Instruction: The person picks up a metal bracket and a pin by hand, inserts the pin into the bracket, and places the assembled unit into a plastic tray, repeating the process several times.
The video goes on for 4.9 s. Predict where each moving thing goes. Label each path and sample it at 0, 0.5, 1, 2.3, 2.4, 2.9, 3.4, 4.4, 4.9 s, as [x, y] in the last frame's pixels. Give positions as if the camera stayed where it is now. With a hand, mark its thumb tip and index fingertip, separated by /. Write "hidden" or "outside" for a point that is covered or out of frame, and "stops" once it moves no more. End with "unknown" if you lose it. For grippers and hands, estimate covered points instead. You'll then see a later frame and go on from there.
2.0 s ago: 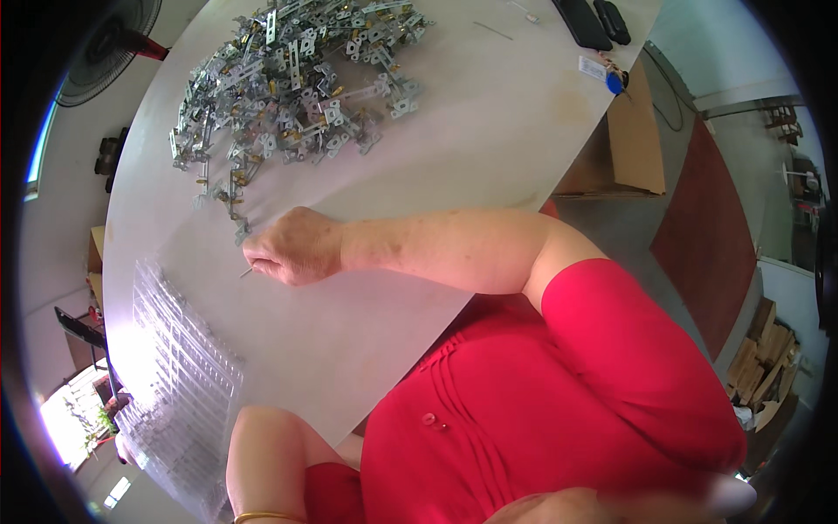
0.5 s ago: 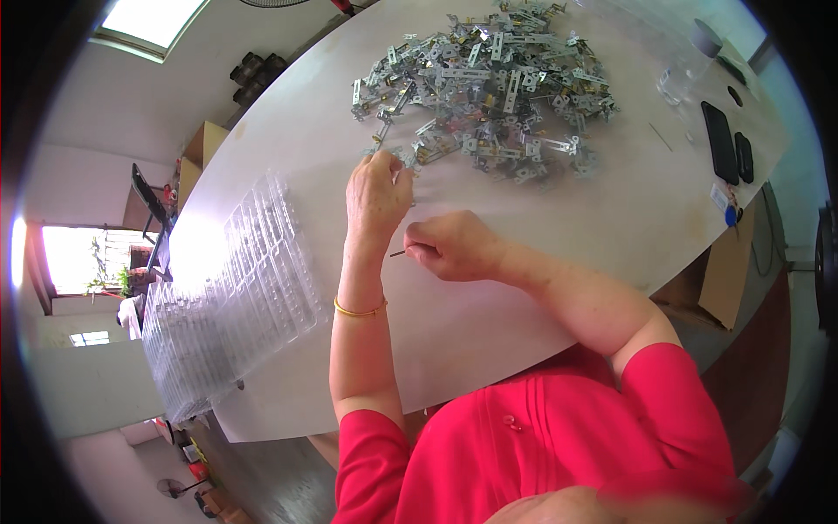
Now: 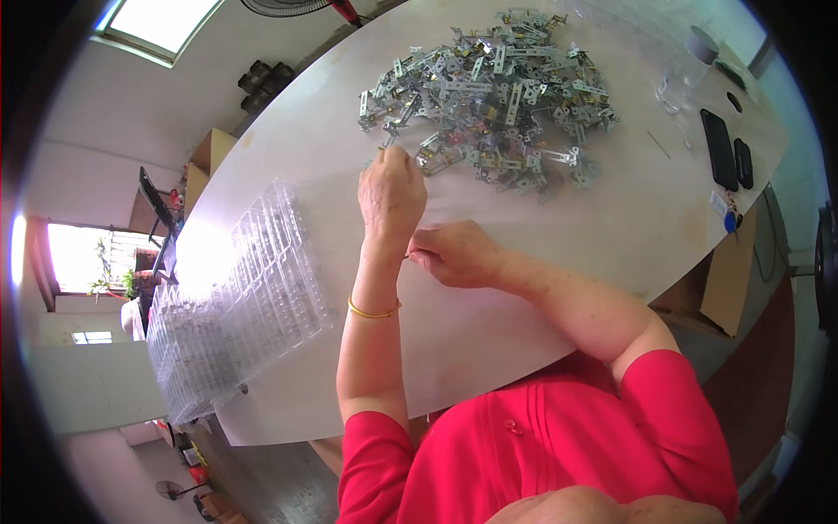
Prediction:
thin metal pin: [407, 255] [397, 262] [394, 198] [398, 208] [399, 209] [397, 210] [403, 208] [399, 208] [397, 212]
metal bracket: [389, 148] [365, 213] [381, 232] [383, 220] [384, 220] [392, 222] [402, 232] [381, 220] [395, 224]
left hand: [410, 161]/[403, 166] [349, 203]/[358, 205] [367, 223]/[381, 211] [378, 225]/[385, 216] [380, 225]/[384, 216] [392, 225]/[392, 216] [410, 233]/[407, 219] [376, 226]/[380, 216] [392, 230]/[393, 221]
right hand: [419, 256]/[420, 257] [410, 260]/[407, 254] [409, 200]/[409, 198] [409, 212]/[410, 210] [410, 212]/[410, 210] [408, 214]/[407, 205] [409, 212]/[408, 207] [408, 213]/[407, 210] [415, 209]/[405, 212]

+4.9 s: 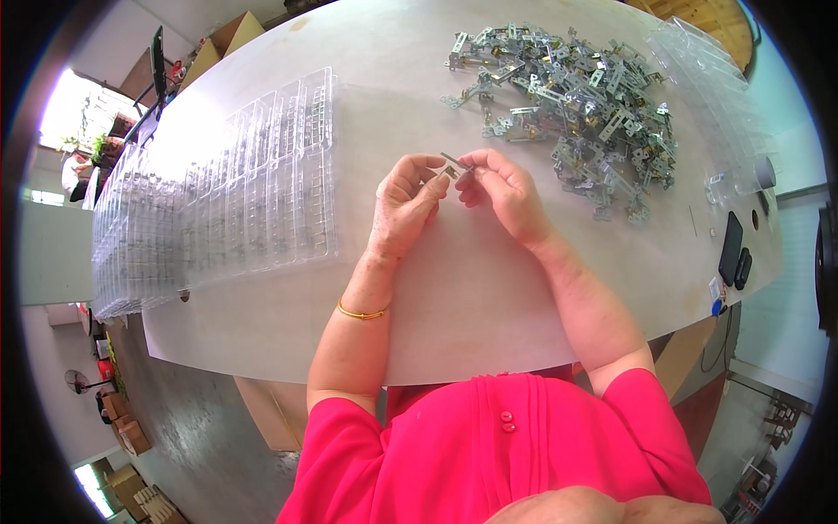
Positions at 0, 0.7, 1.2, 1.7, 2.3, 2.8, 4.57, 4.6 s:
thin metal pin: [454, 161] [486, 151] [483, 147] [469, 154] [452, 169] stops
metal bracket: [448, 173] [456, 179] [442, 171] [427, 174] [436, 172] [443, 178] [460, 186] [458, 187]
left hand: [444, 177]/[446, 169] [447, 180]/[447, 179] [413, 160]/[439, 156] [412, 160]/[431, 159] [425, 166]/[440, 176] [442, 177]/[443, 184] [457, 190]/[452, 196] [460, 193]/[453, 197]
right hand: [477, 167]/[461, 165] [487, 159]/[481, 161] [485, 158]/[479, 156] [472, 163]/[469, 164] [460, 177]/[460, 179] [460, 179]/[462, 170] [470, 173]/[457, 174] [468, 175]/[456, 176]

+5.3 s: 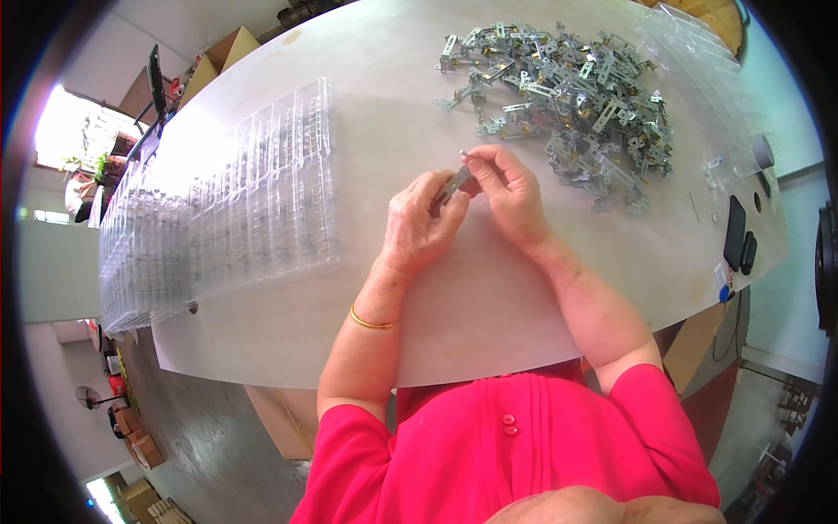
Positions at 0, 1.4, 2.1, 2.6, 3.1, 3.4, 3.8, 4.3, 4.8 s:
thin metal pin: [463, 155] [448, 183] [472, 144] [471, 150] [470, 155] [463, 160] [461, 164] [461, 165] [446, 173]
metal bracket: [453, 185] [446, 155] [464, 173] [468, 172] [338, 134] [198, 211] [199, 240] [209, 245] hidden
left hand: [457, 194]/[454, 183] [452, 190]/[435, 153] [456, 192]/[453, 175] [465, 187]/[457, 177] [333, 161]/[327, 153] [201, 229]/[200, 226] [192, 249]/[190, 253] [202, 250]/[201, 250] [201, 223]/[201, 223]
right hand: [471, 164]/[466, 161] [460, 182]/[465, 180] [480, 153]/[474, 152] [490, 151]/[482, 149] [479, 160]/[476, 163] [472, 167]/[468, 168] [471, 170]/[467, 170] [471, 170]/[467, 171] [458, 180]/[458, 179]

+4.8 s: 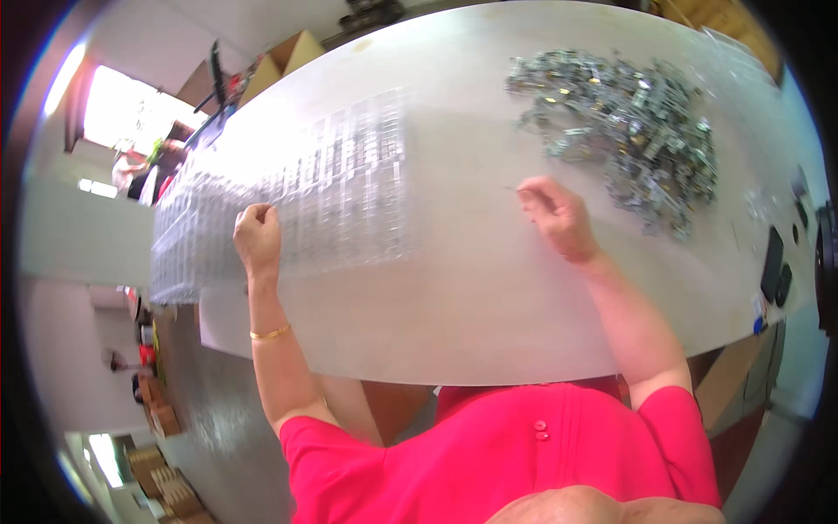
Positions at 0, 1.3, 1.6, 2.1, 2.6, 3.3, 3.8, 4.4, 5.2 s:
thin metal pin: [513, 189] [489, 272] [489, 275] [489, 280] [504, 245] [529, 207] [534, 207] [533, 216] [551, 203]
metal bracket: hidden [539, 132] [545, 160] [524, 161] [481, 218] [503, 202] [517, 214] [522, 221] [515, 222]
left hand: [270, 210]/[269, 209] [534, 160]/[539, 161] [531, 173]/[533, 175] [503, 185]/[505, 194] [458, 228]/[450, 230] [496, 200]/[493, 201] [508, 209]/[519, 222] [518, 222]/[515, 223] [510, 211]/[523, 223]
right hand: [524, 196]/[524, 195] [501, 270]/[502, 269] [503, 276]/[503, 274] [503, 279]/[505, 276] [519, 249]/[518, 244] [541, 214]/[542, 211] [545, 215]/[545, 214] [543, 225]/[544, 211] [555, 214]/[558, 216]

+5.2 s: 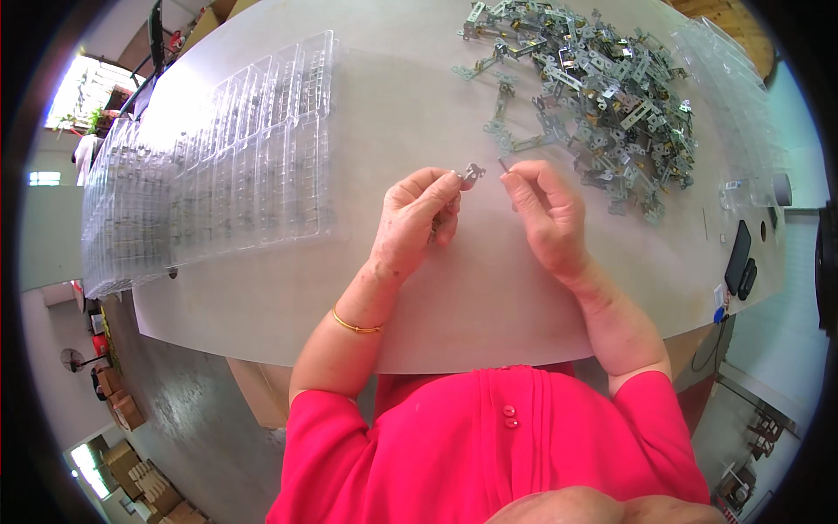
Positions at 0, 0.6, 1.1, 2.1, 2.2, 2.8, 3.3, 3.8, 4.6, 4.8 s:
thin metal pin: [504, 166] [487, 180] [483, 180] [487, 197] [487, 193] [495, 177] [488, 182] [483, 184] [492, 172] [482, 178]
metal bracket: [458, 186] [463, 181] [476, 192] [472, 203] [453, 210] [450, 177] [468, 180] [466, 184] [456, 174] [456, 178]
left hand: [453, 174]/[469, 187] [455, 176]/[460, 187] [465, 190]/[463, 195] [472, 189]/[464, 200] [458, 178]/[465, 196] [437, 169]/[458, 164] [462, 181]/[464, 202] [467, 190]/[461, 199] [446, 172]/[449, 197] [444, 176]/[448, 199]
right hand: [508, 181]/[511, 182] [497, 191]/[500, 193] [495, 190]/[490, 183] [497, 206]/[498, 203] [498, 204]/[497, 199] [507, 178]/[501, 177] [494, 195]/[495, 192] [494, 193]/[498, 181] [500, 182]/[499, 182] [490, 188]/[490, 189]

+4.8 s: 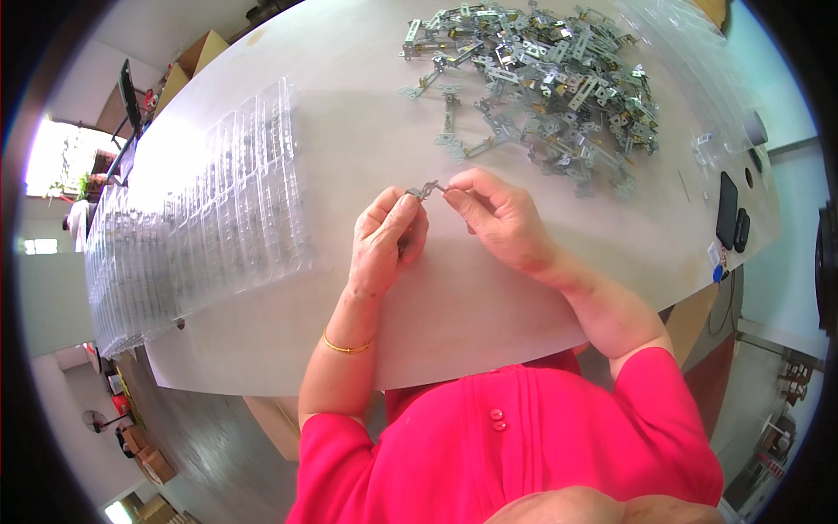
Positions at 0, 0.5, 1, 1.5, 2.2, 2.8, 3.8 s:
thin metal pin: [441, 189] [408, 181] [376, 169] [368, 166] [410, 179] [443, 191] [443, 191]
left hand: [406, 194]/[414, 215] [392, 204]/[393, 222] [380, 191]/[368, 214] [371, 175]/[360, 189] [417, 213]/[425, 188] [423, 216]/[418, 183] [404, 202]/[401, 187]
right hand: [451, 197]/[451, 198] [421, 200]/[411, 189] [387, 183]/[378, 181] [382, 180]/[373, 178] [454, 176]/[443, 182] [457, 199]/[458, 197] [456, 203]/[459, 202]

